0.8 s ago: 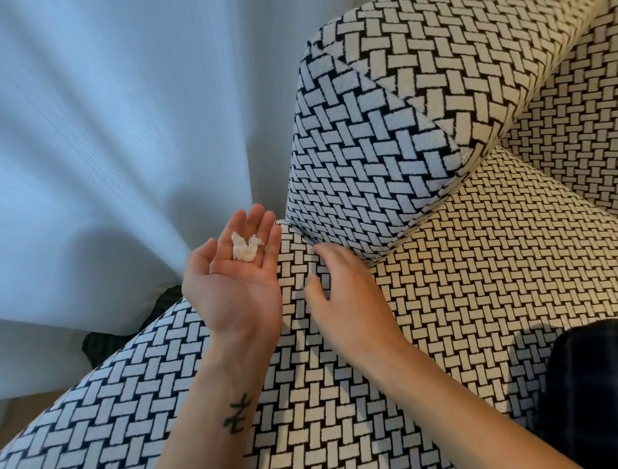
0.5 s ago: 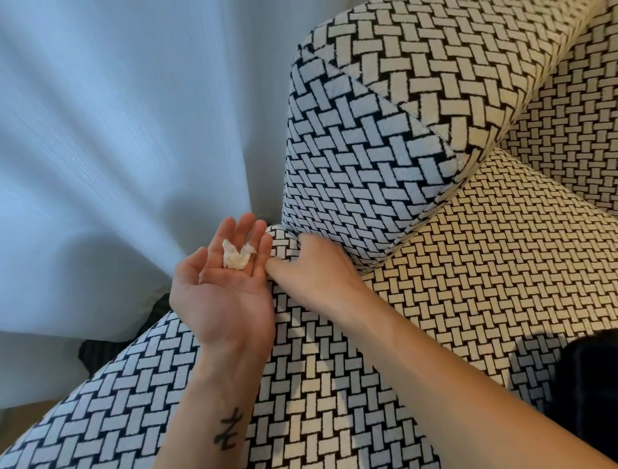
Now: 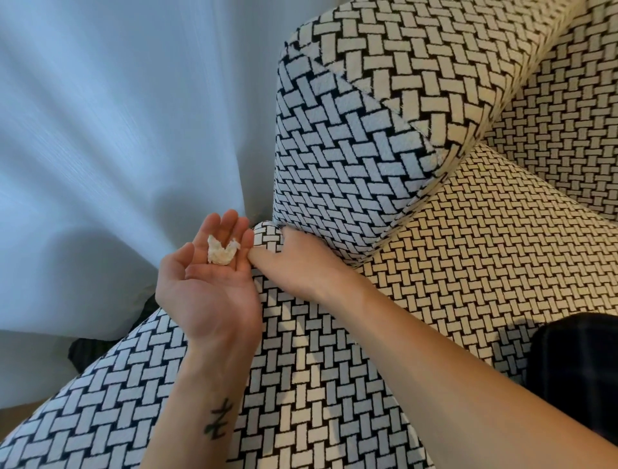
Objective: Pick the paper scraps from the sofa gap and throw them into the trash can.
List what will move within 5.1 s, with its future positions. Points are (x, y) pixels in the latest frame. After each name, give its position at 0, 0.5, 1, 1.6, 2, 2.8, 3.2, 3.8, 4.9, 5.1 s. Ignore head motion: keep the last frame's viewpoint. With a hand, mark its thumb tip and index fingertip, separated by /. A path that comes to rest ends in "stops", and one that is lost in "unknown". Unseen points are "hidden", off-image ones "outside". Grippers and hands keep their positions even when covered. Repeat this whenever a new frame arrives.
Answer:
crumpled white paper scrap: (222, 251) (244, 250) (265, 256) (286, 264) (294, 270) outside outside outside hidden hidden
left hand: (196, 248)/(222, 214) (222, 247)/(247, 217) (239, 250)/(271, 224) (270, 256)/(297, 232) (289, 267)/(307, 242) outside outside outside outside outside
right hand: (250, 249)/(265, 262) (272, 258)/(290, 271) (288, 274)/(286, 242) (290, 267)/(296, 241) (294, 275)/(286, 267) outside outside outside outside outside

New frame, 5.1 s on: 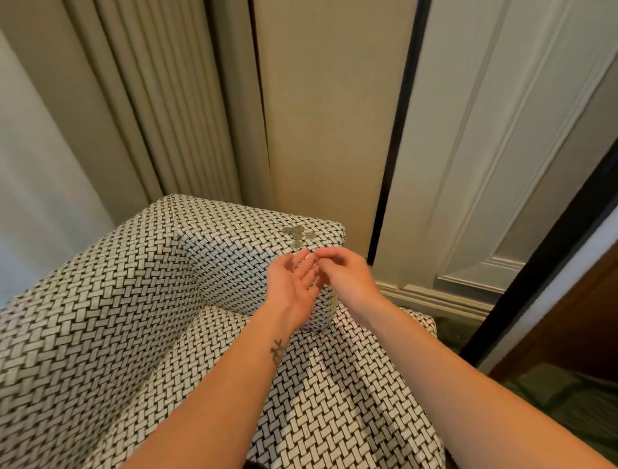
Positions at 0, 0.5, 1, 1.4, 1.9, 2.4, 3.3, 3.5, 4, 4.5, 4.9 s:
left hand: (295, 258)/(311, 253) (299, 240)/(293, 234) (300, 235)/(294, 231) (286, 225)/(282, 220) (289, 228)/(291, 229) (287, 228)/(291, 228) (287, 229)/(284, 221) (289, 233)/(285, 221) (294, 231)/(299, 222) stops
right hand: (323, 263)/(312, 254) (308, 236)/(305, 228) (305, 229)/(300, 220) (294, 225)/(286, 225) (298, 225)/(292, 224) (306, 228)/(295, 228) (304, 237)/(303, 232) (300, 239)/(302, 233) (303, 237)/(305, 234) (299, 233)/(299, 229) (300, 231)/(304, 233)

